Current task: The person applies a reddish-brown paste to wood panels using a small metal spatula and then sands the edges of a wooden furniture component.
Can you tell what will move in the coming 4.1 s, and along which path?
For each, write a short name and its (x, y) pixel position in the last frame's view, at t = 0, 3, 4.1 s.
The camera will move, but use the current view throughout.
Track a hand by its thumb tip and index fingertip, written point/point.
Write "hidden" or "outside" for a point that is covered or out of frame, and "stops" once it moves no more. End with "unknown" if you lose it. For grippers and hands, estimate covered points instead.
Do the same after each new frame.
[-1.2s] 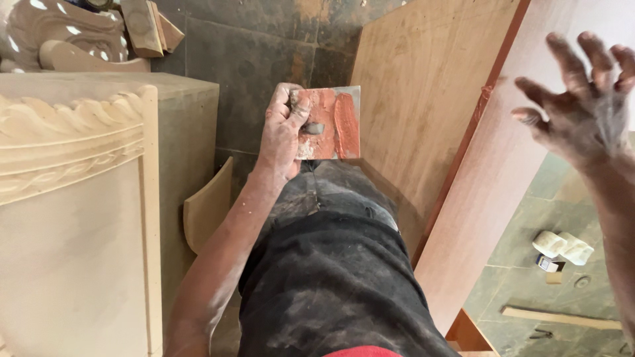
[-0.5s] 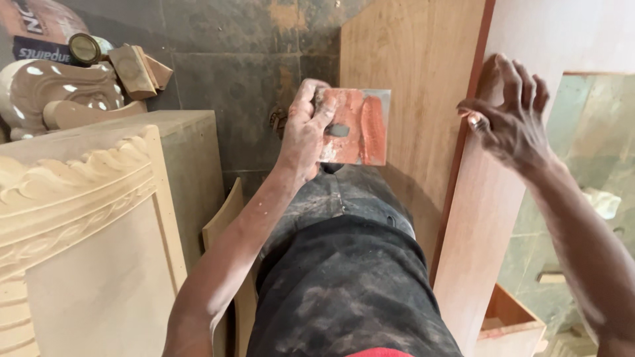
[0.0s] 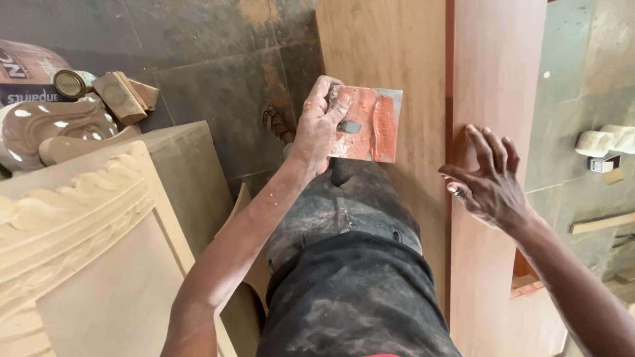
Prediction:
small metal spatula smeared with paste: (363, 123) (396, 257) (383, 319)
left hand: (348, 92)/(347, 94) (379, 233)/(379, 227) (376, 306)/(374, 302)

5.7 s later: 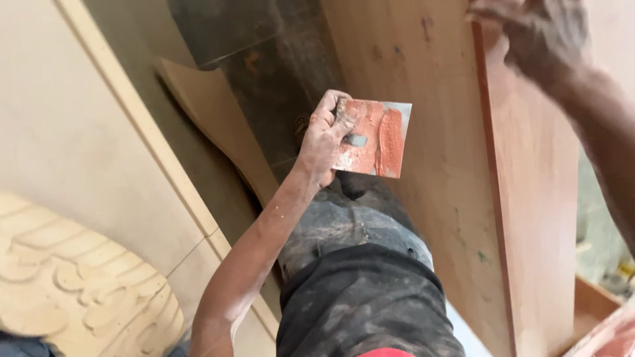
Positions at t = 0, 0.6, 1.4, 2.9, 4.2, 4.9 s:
small metal spatula smeared with paste: (370, 137) (411, 174) (458, 223) (372, 228) (356, 230) (361, 234)
left hand: (356, 107)/(354, 106) (411, 142)/(409, 140) (442, 203)/(440, 203) (345, 219)/(348, 221) (332, 220)/(334, 223) (338, 222)/(340, 225)
right hand: (515, 52)/(476, 32) (508, 226)/(487, 193) (484, 269)/(464, 245) (509, 184)/(481, 160) (531, 152)/(494, 134) (510, 160)/(490, 134)

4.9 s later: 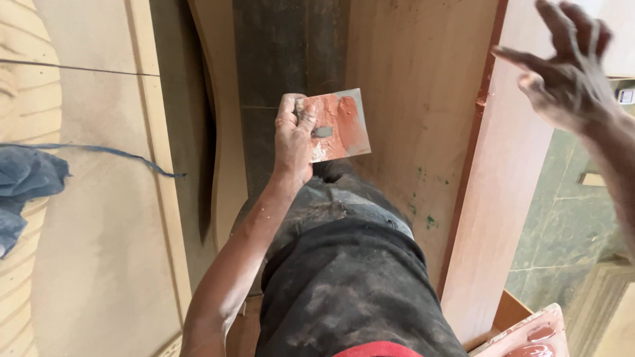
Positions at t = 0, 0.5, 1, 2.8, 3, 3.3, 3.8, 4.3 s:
small metal spatula smeared with paste: (333, 126) (352, 135) (372, 149) (345, 295) (350, 302) (345, 290) (362, 308) (365, 331)
left hand: (313, 101)/(314, 106) (338, 107)/(337, 111) (362, 120)/(360, 124) (328, 281)/(328, 282) (329, 286)/(329, 286) (328, 275)/(330, 274) (350, 287)/(351, 287) (360, 311)/(360, 311)
right hand: (516, 74)/(499, 56) (482, 114)/(480, 104) (453, 199)/(455, 185) unknown

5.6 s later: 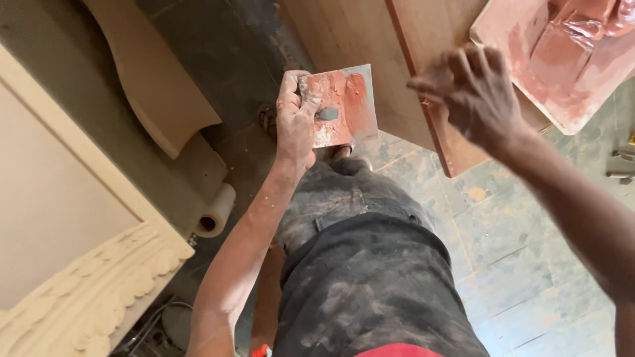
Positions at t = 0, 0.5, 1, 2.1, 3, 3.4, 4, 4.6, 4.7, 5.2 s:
small metal spatula smeared with paste: (338, 107) (375, 109) (349, 116) (461, 181) (483, 60) (492, 66) (574, 97) (543, 115) (538, 125) (504, 148)
left hand: (318, 86)/(315, 83) (350, 86)/(352, 88) (324, 93)/(325, 94) (447, 151)/(447, 148) (466, 28)/(460, 26) (475, 32)/(470, 29) (561, 58)/(559, 53) (516, 103)/(500, 95) (511, 114)/(495, 108) (476, 139)/(468, 132)
right hand: (451, 84)/(412, 81) (483, 194)/(444, 184) (503, 193)/(462, 179) (473, 197)/(469, 168) (546, 96)/(566, 65) (515, 113)/(537, 63) (566, 138)/outside (544, 117)/(554, 62) (532, 112)/(539, 60) (534, 89)/(558, 35)

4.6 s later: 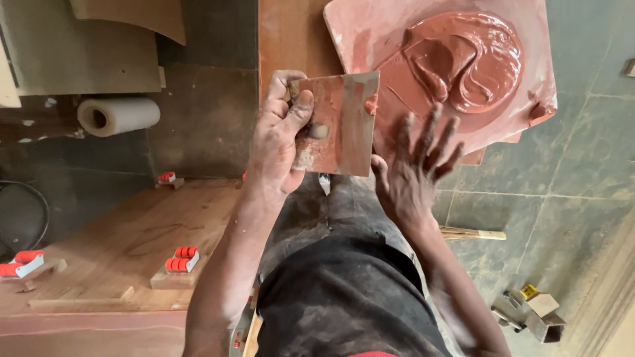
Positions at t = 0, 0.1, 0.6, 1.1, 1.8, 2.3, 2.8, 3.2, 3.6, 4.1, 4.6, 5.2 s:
small metal spatula smeared with paste: (334, 124) (329, 132) (306, 147) (308, 163) (388, 127) (386, 156) (373, 171) (363, 186) (337, 192) (291, 216) (310, 228) (351, 213)
pink square mixing board with reddish paste: (446, 67) (446, 67) (446, 67) (446, 67) (446, 67) (456, 26) outside outside stops
left hand: (308, 90)/(307, 81) (302, 101)/(301, 93) (282, 120)/(284, 112) (278, 131)/(282, 128) (344, 101)/(342, 93) (345, 145)/(345, 141) (331, 166)/(331, 157) (323, 183)/(318, 170) (298, 184)/(299, 172) (259, 216)/(249, 205) (274, 241)/(272, 239) (338, 232)/(337, 232)
right hand: (373, 156)/(406, 115) (366, 146)/(395, 105) (375, 125)/(418, 92) (355, 140)/(346, 108) (623, 68)/(632, 47) outside outside outside (363, 68)/(388, 0) (304, 194)/(271, 154) (324, 174)/(283, 208) (304, 103)/(298, 131)

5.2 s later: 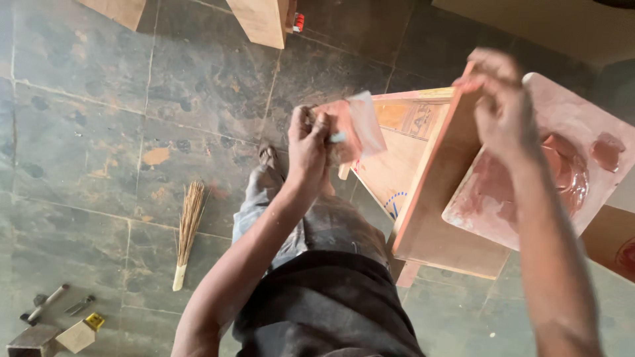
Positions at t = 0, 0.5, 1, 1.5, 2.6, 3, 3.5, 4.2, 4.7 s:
small metal spatula smeared with paste: (347, 130) (305, 169) (316, 173) (321, 180) (320, 198) (332, 205) (325, 227) (311, 233) (301, 233)
left hand: (326, 112)/(326, 111) (285, 151)/(284, 147) (301, 150)/(303, 147) (308, 156)/(309, 153) (307, 172)/(309, 166) (318, 176)/(319, 174) (321, 202)/(328, 190) (308, 206)/(315, 199) (295, 207)/(300, 201)
right hand: (479, 107)/(459, 95) (508, 82)/(482, 78) (496, 127)/(463, 123) (484, 123)/(442, 89) (500, 125)/(470, 102) (491, 129)/(464, 83) (455, 181)/(431, 166) (434, 248)/(404, 215) (448, 235)/(418, 212)

